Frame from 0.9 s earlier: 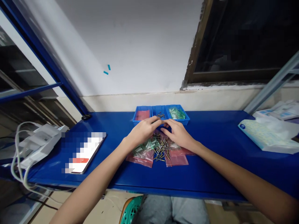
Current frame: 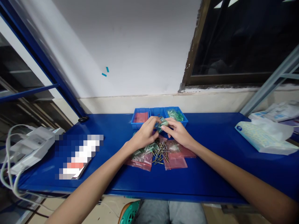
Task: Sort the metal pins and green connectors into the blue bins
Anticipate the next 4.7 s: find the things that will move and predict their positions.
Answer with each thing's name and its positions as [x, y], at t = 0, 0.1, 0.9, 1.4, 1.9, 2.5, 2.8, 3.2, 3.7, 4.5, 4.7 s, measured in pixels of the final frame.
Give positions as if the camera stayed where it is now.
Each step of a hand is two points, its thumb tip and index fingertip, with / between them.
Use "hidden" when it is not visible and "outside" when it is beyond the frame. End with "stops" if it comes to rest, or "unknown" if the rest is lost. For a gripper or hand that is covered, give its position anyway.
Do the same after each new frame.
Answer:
small clear bag of green connectors: [161, 126] [161, 125] [163, 125] [161, 123] [164, 121] [166, 126] [174, 112] [173, 114] stops
left hand: [156, 132]/[163, 125] [157, 129]/[162, 124] [157, 127]/[163, 120] [157, 122]/[156, 114] [164, 128]/[164, 122] [160, 125]/[163, 125] [162, 110]/[170, 108] [166, 111]/[170, 109] [159, 119]/[164, 118] [145, 168]/[140, 148] [145, 168]/[142, 147]
right hand: [162, 126]/[162, 131] [162, 126]/[162, 128] [167, 121]/[166, 119] [163, 124]/[168, 129] [170, 117]/[165, 125] [166, 122]/[165, 124] [174, 111]/[175, 103] [173, 111]/[174, 111] [167, 120]/[164, 123] [155, 148]/[151, 147] [153, 153]/[145, 146]

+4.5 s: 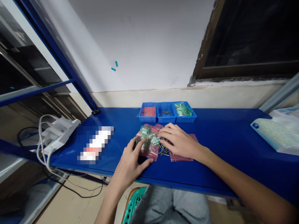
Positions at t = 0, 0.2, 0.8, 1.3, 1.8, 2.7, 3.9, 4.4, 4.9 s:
pink zip bag of small parts: [148, 150] [149, 150] [149, 149] [149, 145] [143, 157] [146, 151] [171, 115] [174, 114] [174, 117]
left hand: [151, 159]/[148, 140] [152, 158]/[149, 139] [151, 157]/[150, 137] [152, 158]/[156, 157] [157, 187]/[156, 158] [141, 157]/[147, 146] [164, 114]/[167, 109] [168, 118]/[169, 111] [170, 125]/[174, 112]
right hand: [161, 141]/[158, 139] [160, 145]/[152, 138] [158, 146]/[153, 141] [162, 142]/[154, 139] [161, 148]/[155, 148] [160, 148]/[158, 147] [177, 114]/[177, 114] [177, 115]/[178, 114] [175, 118]/[174, 115]

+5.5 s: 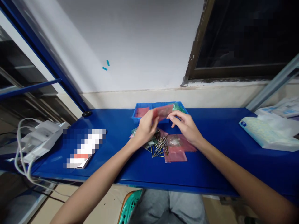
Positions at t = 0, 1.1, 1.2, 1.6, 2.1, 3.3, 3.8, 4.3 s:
pink zip bag of small parts: [163, 113] [150, 124] [150, 121] [150, 128] [153, 133] [160, 119] stops
left hand: [158, 118]/[161, 111] [146, 132]/[138, 123] [146, 129]/[141, 121] [146, 134]/[144, 128] [145, 138]/[148, 132] unknown
right hand: [170, 117]/[167, 119] [152, 125]/[154, 119] [151, 122]/[153, 116] [153, 129]/[154, 123] [156, 134]/[152, 128] [163, 120]/[163, 113] [163, 123]/[160, 115] [164, 123]/[162, 115]

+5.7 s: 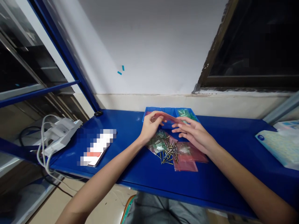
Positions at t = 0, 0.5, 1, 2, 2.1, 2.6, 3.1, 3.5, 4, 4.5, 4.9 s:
pink zip bag of small parts: [167, 118] [166, 110] [150, 116] stops
left hand: [164, 116]/[166, 115] [160, 109]/[161, 109] [141, 111]/[145, 109] [157, 121]/[160, 117] [156, 121]/[160, 114] [166, 127]/[172, 120] [169, 136]/[169, 134] [169, 132]/[170, 129] [170, 132]/[171, 130] [170, 133]/[172, 132] [170, 133]/[173, 128]
right hand: [177, 126]/[175, 120] [170, 113]/[167, 109] [153, 117]/[150, 116] [183, 129]/[178, 129] [180, 134]/[175, 133] [177, 143]/[174, 141] [176, 141]/[175, 143] [177, 138]/[176, 142] [182, 137]/[174, 137] [187, 137]/[178, 136] [180, 133]/[178, 134]

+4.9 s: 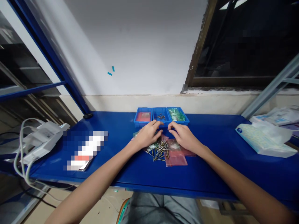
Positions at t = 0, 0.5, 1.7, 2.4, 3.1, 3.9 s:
metal pin: hidden [165, 130] [166, 128] [167, 130] [163, 118] hidden
left hand: [161, 131]/[164, 126] [164, 132]/[164, 133] [166, 129]/[165, 128] [165, 132]/[165, 130] [155, 121]/[156, 112] [155, 129]/[157, 125]
right hand: [171, 130]/[169, 131] [167, 129]/[167, 129] [166, 129]/[166, 131] [168, 130]/[169, 133] [167, 120]/[166, 121] [168, 131]/[167, 134]

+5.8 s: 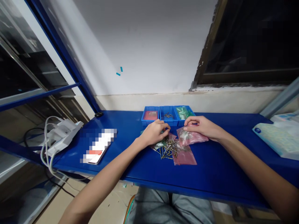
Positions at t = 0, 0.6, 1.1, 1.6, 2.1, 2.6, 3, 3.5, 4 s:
pink zip bag of small parts: [192, 135] [184, 131] [175, 119] [175, 122] [176, 121] [179, 117] [166, 107] [153, 114] [153, 116]
left hand: [169, 130]/[170, 130] [171, 136]/[174, 127] [168, 125]/[169, 123] [165, 120]/[162, 113] [165, 120]/[163, 115] [173, 126]/[172, 119] [158, 114]/[158, 109] [149, 116]/[149, 114] [149, 117]/[150, 113]
right hand: [185, 129]/[186, 128] [180, 123]/[183, 122] [185, 118]/[178, 122] [176, 129]/[174, 131] [177, 131]/[172, 125] [180, 124]/[176, 122] [166, 112]/[167, 98] [157, 112]/[154, 109] [152, 113]/[155, 108]

